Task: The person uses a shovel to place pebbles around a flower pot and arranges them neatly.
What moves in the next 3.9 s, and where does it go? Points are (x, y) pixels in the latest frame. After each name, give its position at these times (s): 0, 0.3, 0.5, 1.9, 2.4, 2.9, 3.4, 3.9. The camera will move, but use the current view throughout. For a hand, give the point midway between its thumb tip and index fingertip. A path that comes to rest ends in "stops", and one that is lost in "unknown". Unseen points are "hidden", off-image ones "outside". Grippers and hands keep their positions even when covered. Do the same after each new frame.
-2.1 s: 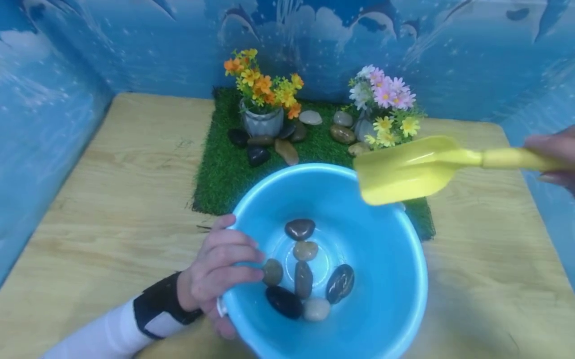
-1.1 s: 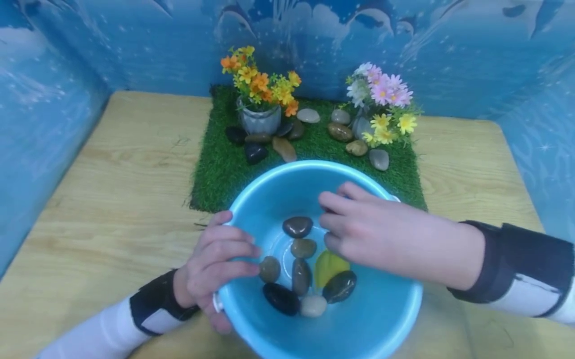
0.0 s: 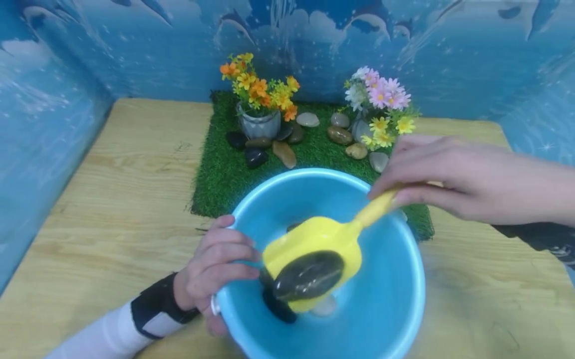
yellow plastic shovel: (334, 241) (401, 183) (424, 175) (465, 149) (399, 175) (312, 210) (310, 237) (307, 254)
dark gray streaked oval pebble: (308, 275) (370, 198) (396, 182) (396, 157) stops
right hand: (397, 197) (452, 158) (477, 156) (527, 147) unknown

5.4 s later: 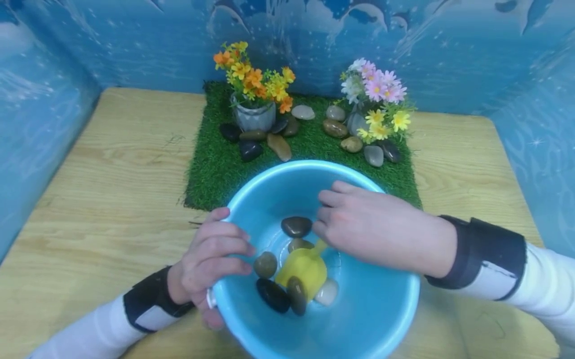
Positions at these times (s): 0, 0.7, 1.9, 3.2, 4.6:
yellow plastic shovel: (305, 267) (298, 265) (342, 231) (338, 144) (308, 204)
black oval pebble: (273, 295) (277, 295) (301, 253) (316, 133) (314, 136)
long brown pebble: (296, 295) (312, 306) stops
right hand: (334, 235) (329, 238) (410, 192) (350, 147) (342, 205)

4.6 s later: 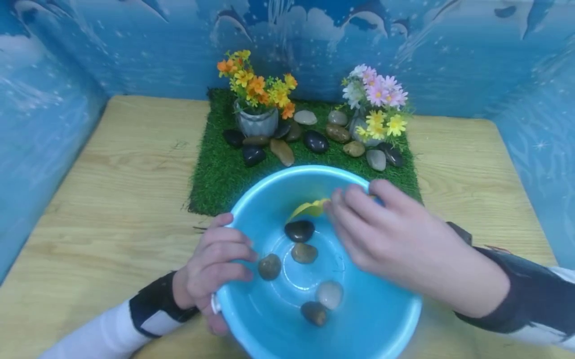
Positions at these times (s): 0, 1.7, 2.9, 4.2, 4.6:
yellow plastic shovel: (311, 208) hidden (357, 156) (335, 250) (333, 277)
dark brown triangular pebble: (299, 230) hidden (336, 150) stops
white pebble: (330, 294) (330, 294) (330, 294) (330, 294) (329, 308)

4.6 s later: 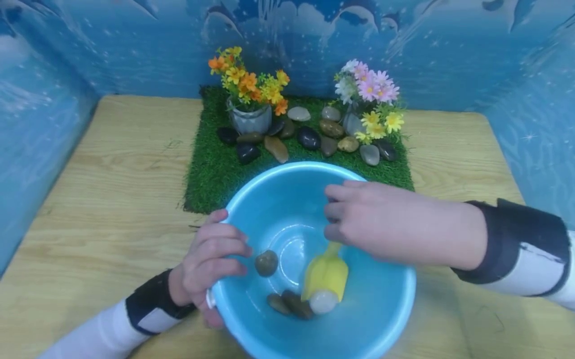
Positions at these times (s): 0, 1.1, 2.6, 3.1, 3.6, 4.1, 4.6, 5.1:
yellow plastic shovel: (328, 271) (334, 200) (399, 155) (401, 181) (349, 216) (287, 258) (311, 243) (330, 232)
white pebble: (323, 301) (294, 219) hidden (368, 142) stops
round olive-gray pebble: (266, 263) (266, 263) (266, 263) (266, 263) (266, 263) (268, 271) (274, 262) (280, 255)
right hand: (344, 236) (404, 156) (449, 152) (472, 173) unknown

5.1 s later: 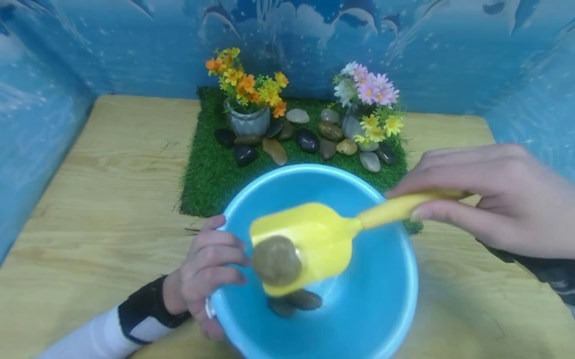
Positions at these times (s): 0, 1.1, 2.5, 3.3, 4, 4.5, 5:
yellow plastic shovel: (328, 236) (321, 128) hidden (316, 274) (314, 271) (352, 220) (369, 136)
round olive-gray pebble: (277, 260) (300, 125) (307, 125) stops
long brown pebble: (304, 299) (304, 299) (304, 299) (281, 333) (284, 309) (315, 240) (340, 122)
right hand: (419, 203) (349, 139) unknown

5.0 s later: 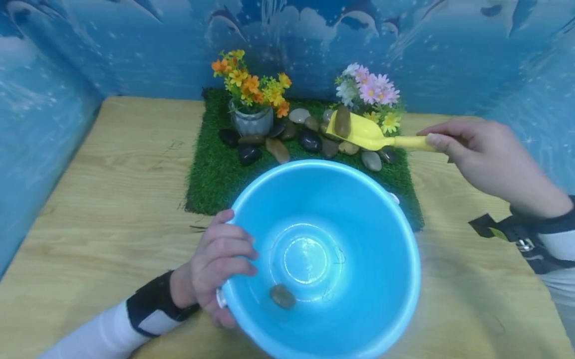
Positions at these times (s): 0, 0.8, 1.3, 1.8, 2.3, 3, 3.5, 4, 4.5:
yellow plastic shovel: (370, 136) (354, 137) (344, 140) (314, 244) (300, 255) (304, 271) (330, 231) (334, 117) (307, 114)
tan pebble: (282, 296) (282, 296) (282, 296) (282, 296) (282, 296) (280, 300) (289, 258) (303, 113) (283, 115)
right hand: (424, 135) (391, 143) (405, 153) (353, 224) (326, 232) (335, 235) (393, 183) (377, 118) (336, 118)

